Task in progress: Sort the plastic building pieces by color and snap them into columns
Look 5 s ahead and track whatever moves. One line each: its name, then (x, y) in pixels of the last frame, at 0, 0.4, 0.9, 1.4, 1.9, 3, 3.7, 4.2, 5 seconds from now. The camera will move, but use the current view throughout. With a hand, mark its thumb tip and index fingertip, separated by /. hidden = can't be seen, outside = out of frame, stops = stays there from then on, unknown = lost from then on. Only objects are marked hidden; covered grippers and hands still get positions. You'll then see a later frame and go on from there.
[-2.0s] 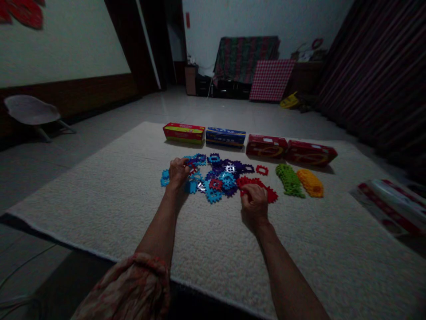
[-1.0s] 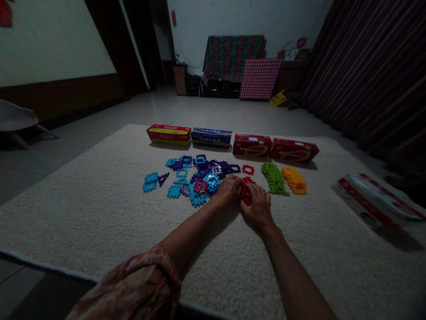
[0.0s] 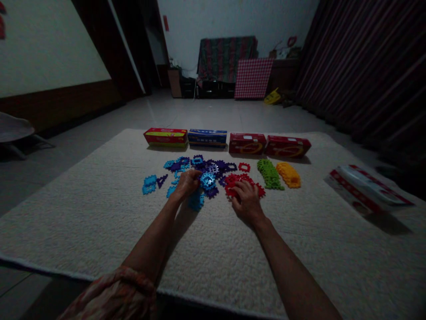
pile of blue and purple building pieces: (196, 176) (196, 176) (192, 176) (191, 176) (189, 175) (184, 176) (182, 176) (179, 178) (179, 178)
small red building piece: (216, 180) (229, 177) hidden hidden hidden hidden hidden hidden hidden
left hand: (195, 180)/(202, 175) (225, 177)/(231, 171) (221, 180)/(225, 179) (219, 182)/(222, 181) (221, 188)/(229, 176) (223, 171)/(227, 169) (212, 176)/(212, 178) (209, 184)/(210, 179) (208, 185)/(210, 179)
right hand: (234, 196)/(231, 191) (239, 196)/(237, 178) (233, 196)/(228, 188) stops

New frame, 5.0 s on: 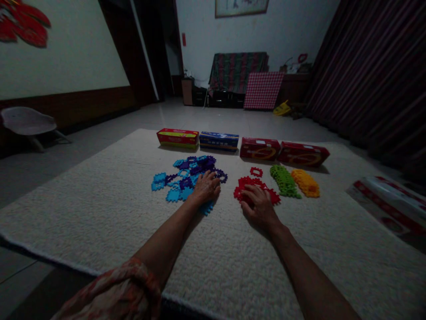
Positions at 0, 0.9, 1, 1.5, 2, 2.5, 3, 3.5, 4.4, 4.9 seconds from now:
pile of blue and purple building pieces: (188, 179) (188, 179) (188, 179) (188, 179) (192, 179) (196, 180) (194, 185) (191, 179) stops
right hand: (243, 201)/(240, 194) (244, 201)/(240, 196) (244, 201)/(240, 195) (244, 201)/(241, 194) (244, 200)/(241, 194) (244, 200)/(241, 195) (252, 196)/(250, 186) (255, 193)/(256, 184) (270, 170)/(264, 163) (296, 195)/(295, 191)

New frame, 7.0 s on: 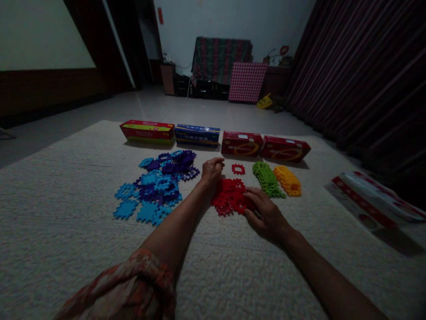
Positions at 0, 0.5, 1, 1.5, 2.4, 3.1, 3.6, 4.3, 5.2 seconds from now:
red square building piece: hidden (237, 186) (226, 184) (236, 167) (237, 167) (237, 165) hidden hidden hidden
red square building piece: hidden hidden hidden (229, 186) (229, 186) (228, 186) (228, 171) (236, 164) hidden
red square building piece: hidden hidden hidden hidden hidden hidden (227, 185) (227, 176) (237, 166)
left hand: (217, 166)/(224, 161) (220, 165)/(224, 160) (214, 159)/(216, 155) (214, 159)/(215, 155) (214, 159)/(215, 154) (214, 160)/(216, 155) (209, 158)/(209, 153) stops
right hand: (247, 209)/(242, 196) (252, 206)/(246, 197) (225, 190)/(222, 183) (236, 174)/(232, 165) (240, 169)/(234, 163) (236, 189)/(236, 191) (233, 172)/(231, 172) (230, 180)/(225, 175) (239, 170)/(234, 164)

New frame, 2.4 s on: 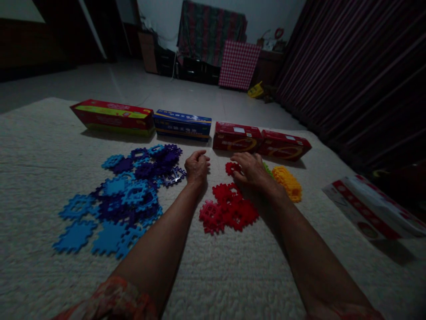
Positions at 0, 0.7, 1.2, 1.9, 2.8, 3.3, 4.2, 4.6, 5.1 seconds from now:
red square building piece: (222, 191) (221, 192) (221, 174) (232, 166) hidden hidden hidden hidden hidden
red square building piece: hidden hidden (220, 192) (221, 181) (233, 167) (233, 166) (233, 166) hidden hidden
red square building piece: hidden hidden hidden hidden (221, 193) (221, 193) (216, 185) (224, 169) (233, 165)
right hand: (235, 171)/(229, 163) (232, 197)/(231, 199) (229, 176)/(226, 176) (224, 186)/(218, 179) (234, 172)/(229, 165) (225, 187)/(223, 191) (222, 190)/(217, 185) (225, 178)/(222, 173) (237, 171)/(231, 166)

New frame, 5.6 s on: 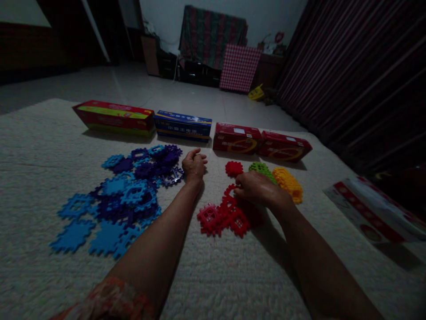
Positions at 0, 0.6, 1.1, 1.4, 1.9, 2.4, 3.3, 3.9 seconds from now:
red square frame piece: (232, 192) (224, 186) (220, 187) (219, 186) (234, 166) (234, 166) (234, 166) hidden
red square lattice piece: (209, 216) (209, 216) (209, 216) (209, 216) (209, 216) (209, 216) (210, 213) (234, 162)
right hand: (239, 190)/(241, 192) (232, 184)/(234, 186) (228, 190)/(224, 186) (225, 192)/(220, 191) (238, 170)/(232, 162) (237, 173)/(231, 169) (218, 224)/(202, 209) (236, 168)/(232, 158)

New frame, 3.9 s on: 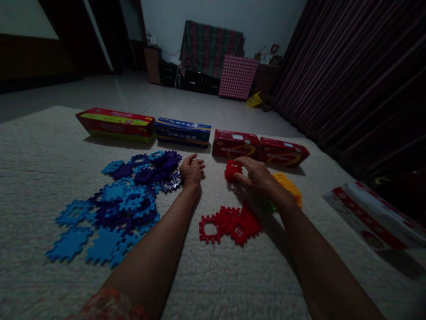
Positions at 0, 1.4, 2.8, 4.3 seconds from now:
red square window piece: (239, 230) (232, 213) (240, 190) (233, 170)
right hand: (235, 173)/(231, 163) (232, 225)/(230, 210) (242, 193)/(237, 189) (240, 176)/(231, 163)

